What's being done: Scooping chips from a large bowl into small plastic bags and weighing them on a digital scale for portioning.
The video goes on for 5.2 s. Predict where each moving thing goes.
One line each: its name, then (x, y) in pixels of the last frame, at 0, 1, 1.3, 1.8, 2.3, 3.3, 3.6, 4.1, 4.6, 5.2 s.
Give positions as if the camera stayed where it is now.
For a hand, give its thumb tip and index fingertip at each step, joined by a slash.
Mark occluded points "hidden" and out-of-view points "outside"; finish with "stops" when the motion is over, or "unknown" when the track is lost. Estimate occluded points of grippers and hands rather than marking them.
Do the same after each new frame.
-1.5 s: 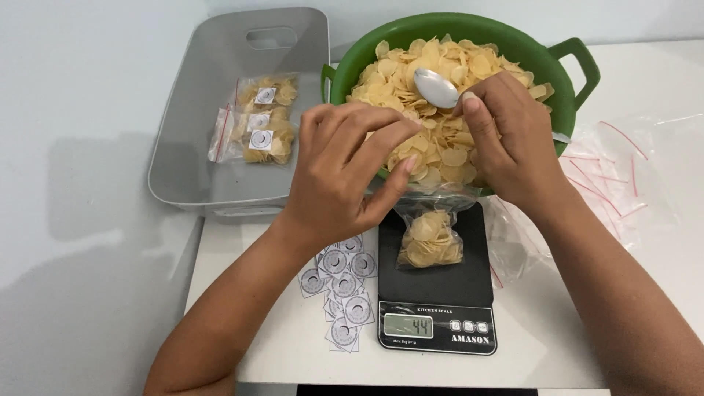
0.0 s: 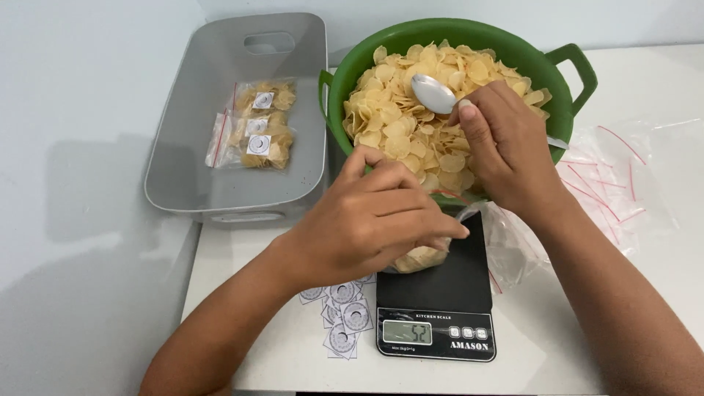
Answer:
small unlabeled clear bag of chips: (421, 255) (420, 270) (420, 269) (421, 267) (423, 274) (438, 252) (435, 252) (386, 231) (377, 234) (361, 231)
left hand: (447, 229)/(460, 228) (427, 201)/(408, 196) (429, 207)/(409, 203) (413, 232)/(377, 228) (398, 259)/(379, 246) (431, 231)/(400, 236) (428, 229)/(400, 234) (381, 225)/(358, 224) (371, 221)/(346, 220) (354, 216)/(328, 216)
right hand: (468, 106)/(454, 124) (463, 109)/(455, 124) (463, 109)/(453, 124) (461, 109)/(454, 124) (459, 110)/(453, 125) (457, 110)/(452, 125) (460, 111)/(454, 125) (505, 332)/(478, 323) (511, 329)/(476, 327) (481, 358)/(454, 328)

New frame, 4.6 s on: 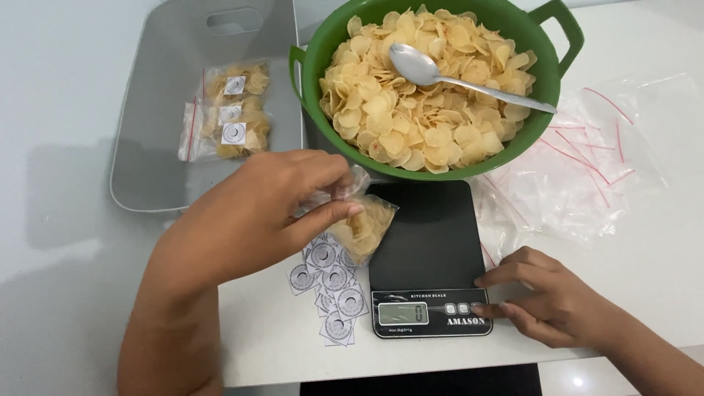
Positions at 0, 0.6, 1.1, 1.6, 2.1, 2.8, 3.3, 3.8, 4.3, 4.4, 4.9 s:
small unlabeled clear bag of chips: (362, 222) (344, 220) (352, 227) (373, 240) (439, 251) (414, 236) (405, 235) (391, 235) (387, 239) stops
left hand: (354, 209)/(327, 210) (336, 205)/(308, 207) (348, 216)/(320, 219) (367, 225)/(340, 231) (430, 237)/(410, 239) (410, 220)/(383, 224) (403, 217)/(380, 217) (393, 219)/(365, 221) stops
right hand: (507, 305)/(472, 306) (478, 336)/(450, 308) (510, 312)/(491, 301) (498, 301)/(468, 304) (534, 284)/(490, 276) (506, 307)/(473, 303) (541, 284)/(500, 278) (522, 314)/(482, 304) (500, 306)/(471, 305) (498, 301)/(470, 307) (521, 303)/(479, 289)

